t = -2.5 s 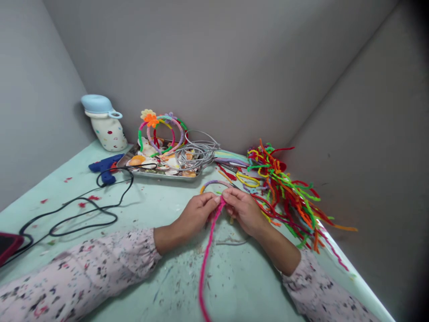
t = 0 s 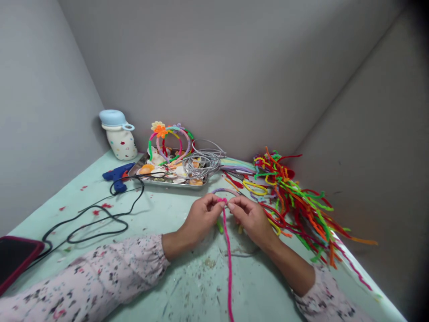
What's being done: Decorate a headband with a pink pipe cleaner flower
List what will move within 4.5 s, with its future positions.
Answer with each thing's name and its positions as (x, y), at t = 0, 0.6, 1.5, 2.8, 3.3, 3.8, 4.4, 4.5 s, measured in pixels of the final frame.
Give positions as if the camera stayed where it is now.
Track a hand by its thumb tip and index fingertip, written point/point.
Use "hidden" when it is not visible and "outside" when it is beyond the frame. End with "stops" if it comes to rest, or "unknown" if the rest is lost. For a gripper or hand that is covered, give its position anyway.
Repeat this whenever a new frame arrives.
pink pipe cleaner: (227, 236) (230, 240) (253, 235) (216, 218) (217, 194) (228, 187) (225, 189) (224, 192)
left hand: (224, 203)/(223, 208) (228, 204)/(226, 209) (224, 198)/(220, 206) (227, 204)/(223, 206) (226, 207)/(224, 207) (228, 205)/(225, 206) (224, 209)/(230, 209) (224, 209)/(232, 206)
right hand: (229, 205)/(229, 210) (226, 215)/(228, 221) (230, 207)/(227, 202) (227, 215)/(222, 212) (229, 212)/(227, 211) (232, 207)/(230, 210) (229, 210)/(225, 212) (229, 211)/(226, 213)

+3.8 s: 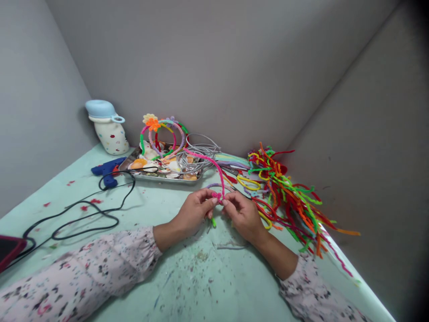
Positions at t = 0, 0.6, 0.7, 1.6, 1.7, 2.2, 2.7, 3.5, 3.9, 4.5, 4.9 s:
pink pipe cleaner: (222, 182) (219, 184) (217, 186) (218, 197) (219, 198) (222, 198) (220, 197) (232, 207) (223, 191) (220, 197) (220, 196)
left hand: (221, 199)/(219, 201) (217, 204)/(223, 203) (217, 203)/(225, 200) (218, 203)/(223, 202) (219, 203)/(224, 202) (221, 202)/(225, 203) (219, 202)/(223, 201) (227, 212)/(236, 207) (217, 194)/(220, 195) (220, 200)/(221, 205) (217, 199)/(220, 203)
right hand: (225, 201)/(224, 204) (222, 205)/(219, 206) (222, 205)/(220, 208) (229, 207)/(226, 205) (229, 206)/(226, 204) (231, 208)/(230, 203) (229, 204)/(226, 202) (238, 213)/(236, 209) (231, 198)/(227, 197) (227, 198)/(225, 202) (222, 201)/(224, 202)

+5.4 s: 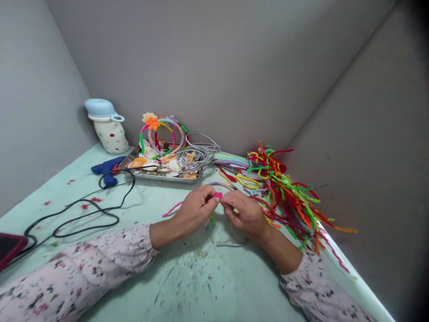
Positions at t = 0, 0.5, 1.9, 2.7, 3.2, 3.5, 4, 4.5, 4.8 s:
pink pipe cleaner: (217, 196) (220, 193) (221, 195) (220, 196) (221, 197) (221, 197) (223, 197) (223, 204) (220, 199)
left hand: (217, 198)/(214, 205) (217, 196)/(217, 199) (223, 198)/(222, 205) (224, 200)/(225, 206) (226, 202)/(229, 208) (225, 201)/(226, 207) (224, 199)/(223, 204) (224, 206)/(219, 212) (222, 201)/(215, 206)
right hand: (227, 206)/(218, 201) (227, 196)/(224, 201) (226, 197)/(224, 200) (224, 200)/(222, 197) (225, 203)/(222, 199) (225, 200)/(223, 198) (227, 200)/(225, 195) (224, 199)/(226, 206) (226, 195)/(225, 201)

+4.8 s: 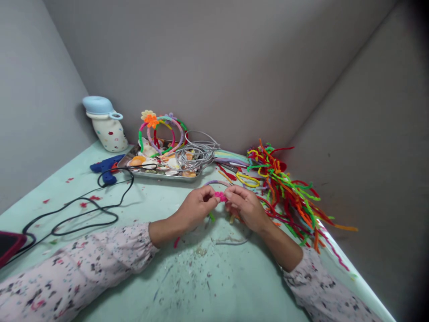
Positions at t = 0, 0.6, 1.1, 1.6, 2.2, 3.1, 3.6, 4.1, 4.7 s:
pink pipe cleaner: (220, 197) (221, 193) (215, 202) (221, 215) (229, 218) (222, 218) (212, 214) stops
left hand: (221, 199)/(214, 204) (222, 194)/(222, 202) (227, 189)/(223, 195) (217, 193)/(214, 198) (216, 195)/(211, 203) (213, 200)/(206, 204) (214, 197)/(209, 203) (215, 198)/(211, 204) (215, 194)/(212, 202)
right hand: (226, 193)/(224, 199) (227, 191)/(224, 196) (230, 188)/(226, 192) (215, 203)/(218, 211) (219, 207)/(223, 213) (217, 207)/(218, 212) (218, 198)/(219, 203) (217, 198)/(218, 199) (217, 201)/(215, 198)

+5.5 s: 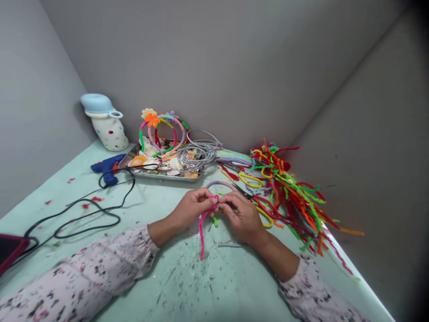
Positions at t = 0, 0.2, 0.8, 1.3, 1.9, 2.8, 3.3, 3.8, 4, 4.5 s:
pink pipe cleaner: (210, 208) (212, 208) (215, 200) stops

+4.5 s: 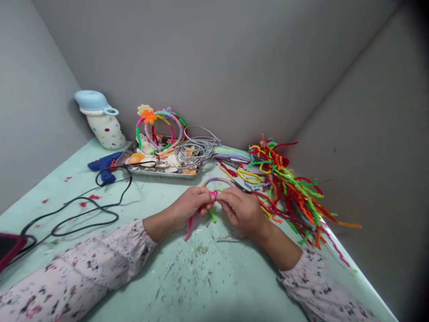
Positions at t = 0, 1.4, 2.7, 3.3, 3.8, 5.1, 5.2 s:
right hand: (222, 205)/(215, 199) (220, 192)/(219, 205) (220, 199)/(219, 202) (220, 195)/(219, 198) (220, 195)/(218, 193) (220, 191)/(218, 197) (219, 191)/(218, 197)

